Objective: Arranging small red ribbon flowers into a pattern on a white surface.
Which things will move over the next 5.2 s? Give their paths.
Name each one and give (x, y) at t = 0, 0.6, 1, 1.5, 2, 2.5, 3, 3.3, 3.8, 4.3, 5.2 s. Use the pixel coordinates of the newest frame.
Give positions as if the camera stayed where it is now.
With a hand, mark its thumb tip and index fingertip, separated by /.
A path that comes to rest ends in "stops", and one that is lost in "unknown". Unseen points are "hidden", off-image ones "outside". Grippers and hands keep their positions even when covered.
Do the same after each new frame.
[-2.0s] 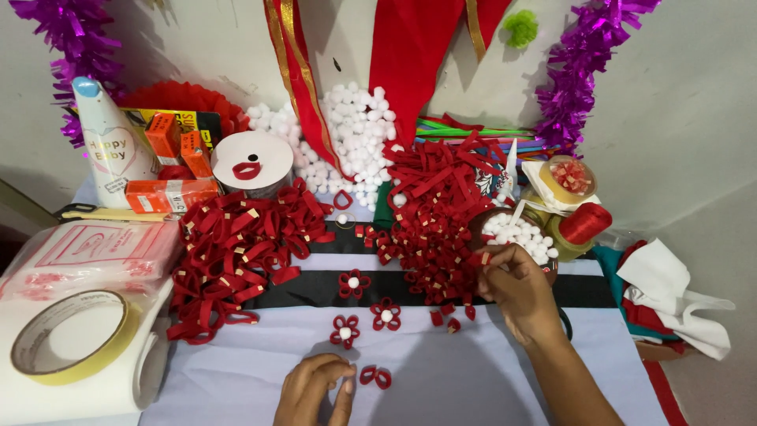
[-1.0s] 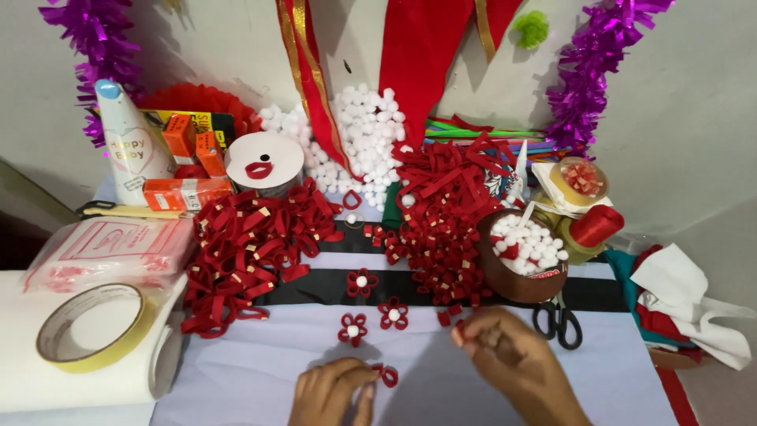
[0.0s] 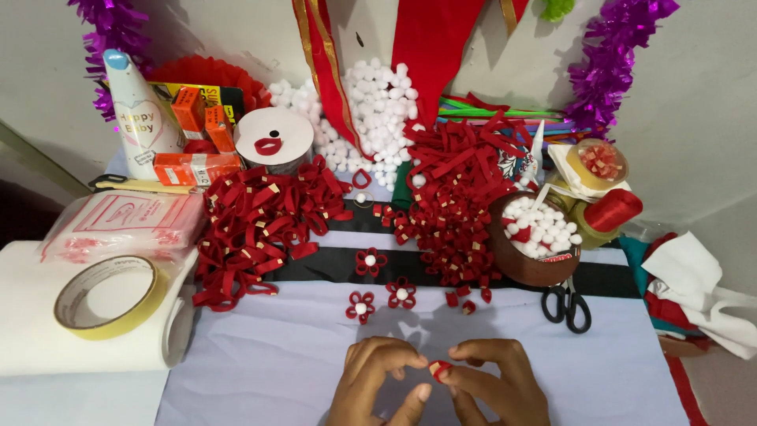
red ribbon loop petal: (440, 370) (437, 347) (407, 340) (399, 340) (398, 343) (404, 339) stops
left hand: (428, 382)/(427, 361) (372, 362)/(375, 351) (387, 366)/(391, 345) (388, 367)/(389, 345) (390, 366)/(389, 337) (391, 368)/(394, 338) (392, 367)/(386, 331) (392, 365)/(383, 329) (391, 364)/(378, 326) stops
right hand: (456, 372)/(438, 370) (444, 356)/(438, 348) (414, 347)/(410, 346) (407, 346)/(400, 343) (412, 351)/(405, 337) (440, 342)/(428, 331) (482, 257)/(478, 234) (477, 241)/(464, 226) (445, 253)/(438, 245) (458, 255)/(452, 244) (461, 248)/(459, 240)

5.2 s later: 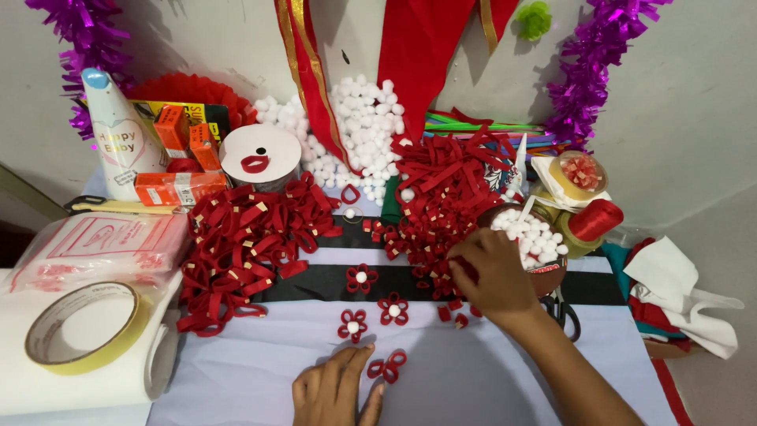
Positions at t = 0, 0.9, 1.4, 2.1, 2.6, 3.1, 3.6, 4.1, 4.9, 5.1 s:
right hand: (452, 263)/(449, 255) (472, 252)/(473, 250) (482, 256)/(493, 260) (501, 285)/(481, 283) (478, 272)/(478, 250) (481, 261)/(478, 246) (496, 261)/(502, 256) (476, 266)/(470, 248) (475, 256)/(471, 255) (477, 257)/(472, 259)

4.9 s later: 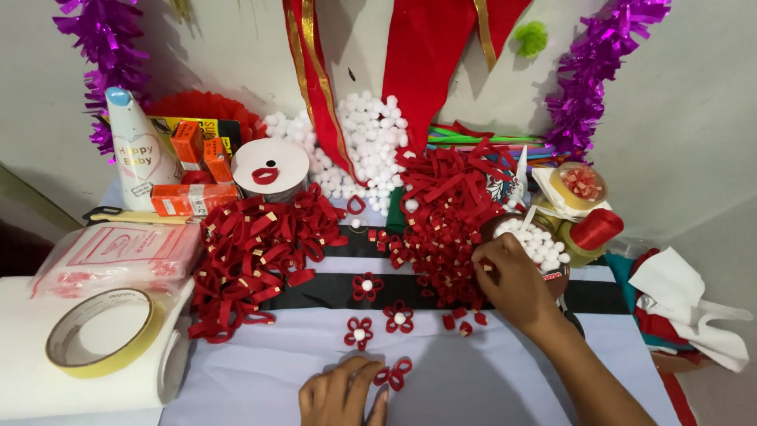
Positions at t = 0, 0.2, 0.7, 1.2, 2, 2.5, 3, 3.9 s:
red ribbon loop petal: hidden hidden hidden (440, 359) (436, 355) (389, 346) (387, 356) (383, 364)
left hand: (384, 386)/(380, 362) (386, 385)/(379, 360) (383, 384)/(366, 350) (382, 390)/(367, 353) (369, 387)/(376, 368) (379, 385)/(377, 365) (378, 386)/(372, 370) (378, 387)/(374, 380)
right hand: (478, 264)/(474, 263) (480, 265)/(475, 267) (490, 271)/(474, 257) (436, 368)/(432, 365) (443, 361)/(436, 357) (407, 343)/(389, 346) (396, 344)/(386, 358) (383, 357)/(384, 358)

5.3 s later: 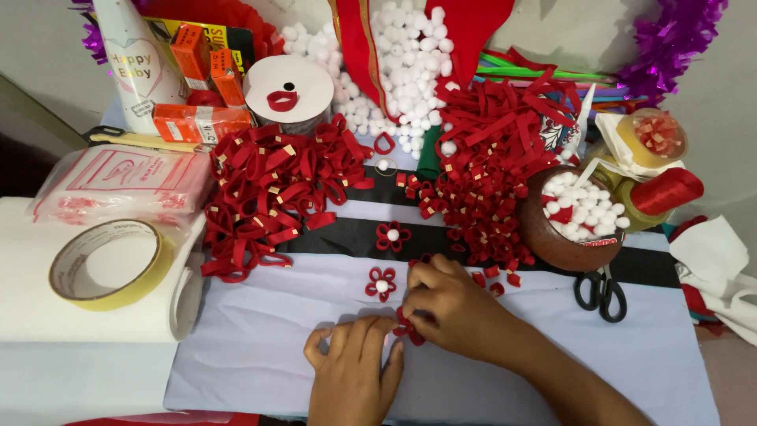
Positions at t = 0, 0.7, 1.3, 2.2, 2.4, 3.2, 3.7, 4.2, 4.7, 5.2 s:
red ribbon loop petal: hidden hidden hidden hidden hidden hidden (509, 264) (419, 300) (416, 311) (417, 312)
left hand: (399, 343)/(395, 325) (401, 342)/(400, 313) (398, 341)/(391, 309) (399, 343)/(386, 305) (397, 344)/(386, 307) (399, 345)/(389, 306) (401, 343)/(393, 308) (402, 344)/(396, 312) stops
right hand: (412, 307)/(413, 319) (441, 279)/(436, 276) (509, 280)/(496, 270) (530, 281)/(522, 273) (533, 280)/(524, 273) (523, 282)/(512, 261) (521, 274)/(513, 265) (425, 309)/(422, 309) (429, 313)/(418, 318) (424, 310)/(422, 312)

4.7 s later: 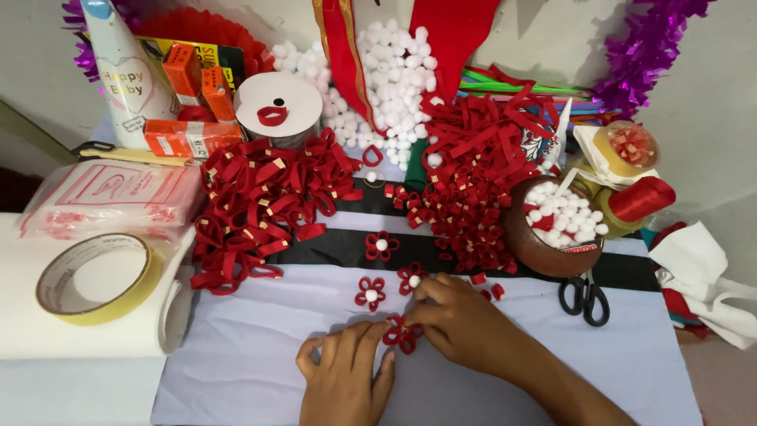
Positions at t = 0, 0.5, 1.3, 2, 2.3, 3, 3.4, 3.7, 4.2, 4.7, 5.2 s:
small white pom-pom: hidden hidden hidden hidden (607, 229) (419, 325) (404, 334) stops
left hand: (392, 351)/(386, 323) (391, 350)/(389, 322) (389, 348)/(382, 331) (378, 348)/(363, 316) (379, 347)/(364, 316) (385, 352)/(380, 328) (389, 352)/(383, 332) (389, 350)/(383, 332) (395, 353)/(377, 351) (419, 367)/(371, 345) (419, 349)/(378, 345)
right hand: (417, 320)/(407, 325) (413, 318)/(411, 320) (560, 262)/(549, 253) (572, 243)/(573, 223) (591, 228)/(585, 220) (421, 334)/(418, 321) (404, 339)/(401, 326) (412, 336)/(408, 325) (432, 323)/(427, 323) (429, 344)/(430, 329) (425, 345)/(430, 334)

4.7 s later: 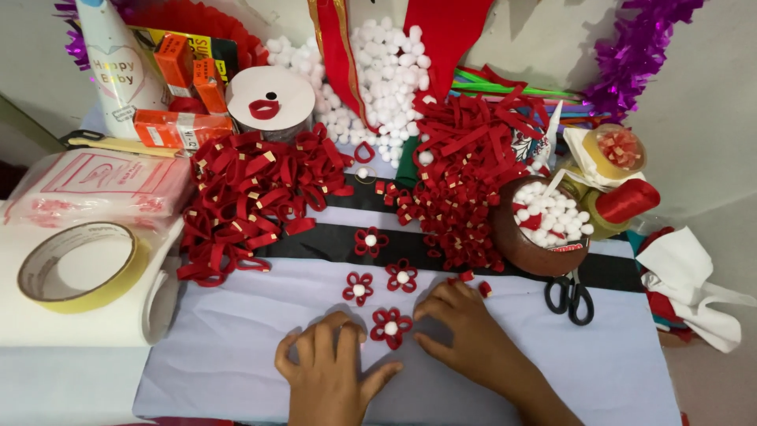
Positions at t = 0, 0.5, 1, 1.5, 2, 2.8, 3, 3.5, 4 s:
left hand: (404, 360)/(357, 339) (405, 343)/(363, 338) (408, 346)/(361, 338) (408, 354)/(388, 326) (406, 350)/(375, 333) (402, 347)/(372, 335) (400, 347)/(390, 331) (403, 347)/(382, 332) (402, 348)/(391, 323)
right hand: (415, 338)/(416, 324) (410, 340)/(416, 329) (409, 336)/(418, 329) (409, 333)/(417, 329) (411, 327)/(413, 320) (418, 323)/(404, 319) (419, 324)/(402, 323) (422, 317)/(407, 314) (419, 324)/(404, 321)

